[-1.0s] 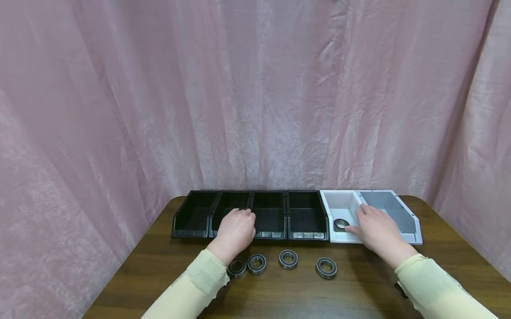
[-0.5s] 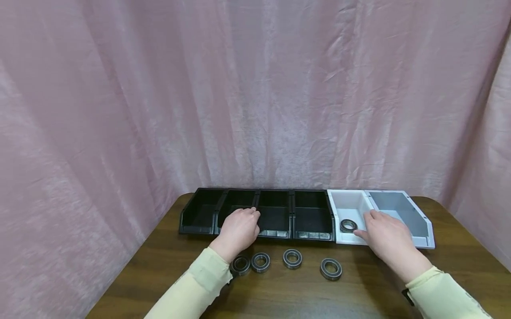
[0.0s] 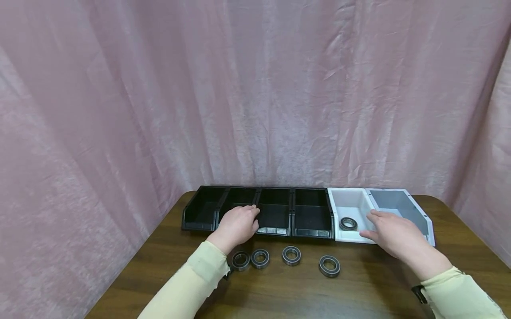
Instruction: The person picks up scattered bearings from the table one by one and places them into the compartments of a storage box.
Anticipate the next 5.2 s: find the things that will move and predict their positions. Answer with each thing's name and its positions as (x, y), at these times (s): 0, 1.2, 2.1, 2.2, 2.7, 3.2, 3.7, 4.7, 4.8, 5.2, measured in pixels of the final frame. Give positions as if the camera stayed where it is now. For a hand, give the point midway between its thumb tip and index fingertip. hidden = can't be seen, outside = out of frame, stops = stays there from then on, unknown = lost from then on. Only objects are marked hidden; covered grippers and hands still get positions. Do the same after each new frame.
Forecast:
left hand: (256, 215) (309, 251) (328, 262) (328, 263) (328, 265) (324, 270) (324, 271) stops

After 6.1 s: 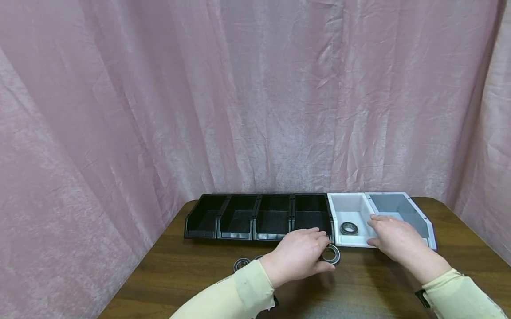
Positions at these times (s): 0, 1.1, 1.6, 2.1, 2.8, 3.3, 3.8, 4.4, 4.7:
metal ball bearing: (331, 254) (321, 230) (320, 226) (319, 225) (320, 224) (318, 222) stops
left hand: (326, 256) (318, 229) (317, 226) (316, 225) (317, 224) (314, 222) (314, 224) (313, 228) (312, 230)

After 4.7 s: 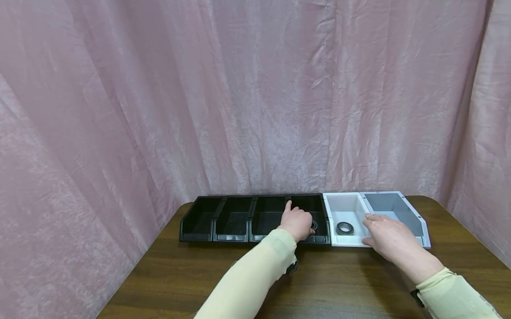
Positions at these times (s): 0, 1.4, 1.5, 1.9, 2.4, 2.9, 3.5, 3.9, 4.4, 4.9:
left hand: (308, 231) (305, 233) (305, 233) (309, 231) (310, 215) (308, 218) (303, 229) (298, 238) (294, 250) (293, 258)

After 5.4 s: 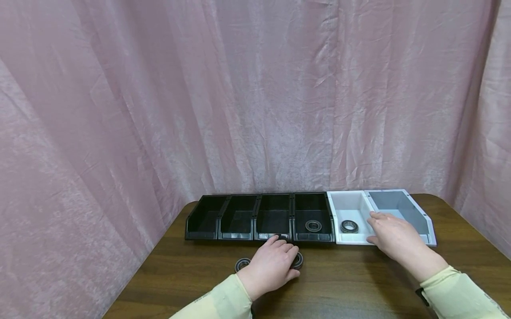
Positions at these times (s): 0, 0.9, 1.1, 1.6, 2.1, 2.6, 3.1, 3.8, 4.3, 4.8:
metal ball bearing: (295, 260) (295, 261) (295, 261) (296, 263) (295, 263) (295, 263) (295, 263) (296, 252) (292, 239) (289, 230)
left hand: (295, 260) (294, 264) (294, 264) (293, 266) (293, 266) (292, 266) (292, 267) (293, 253) (291, 239) (288, 230)

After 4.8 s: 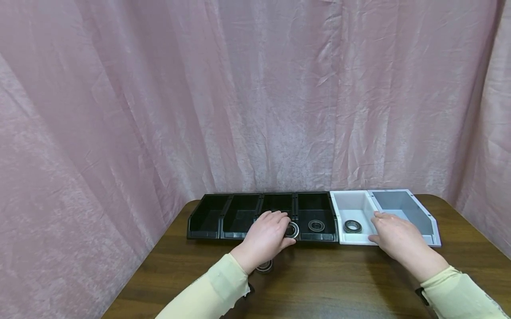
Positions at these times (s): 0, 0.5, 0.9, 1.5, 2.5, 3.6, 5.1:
metal ball bearing: (291, 229) (288, 224) (283, 220) (282, 219) (281, 219) (281, 220) (280, 223)
left hand: (289, 230) (286, 224) (282, 221) (281, 219) (280, 220) (279, 221) (278, 226)

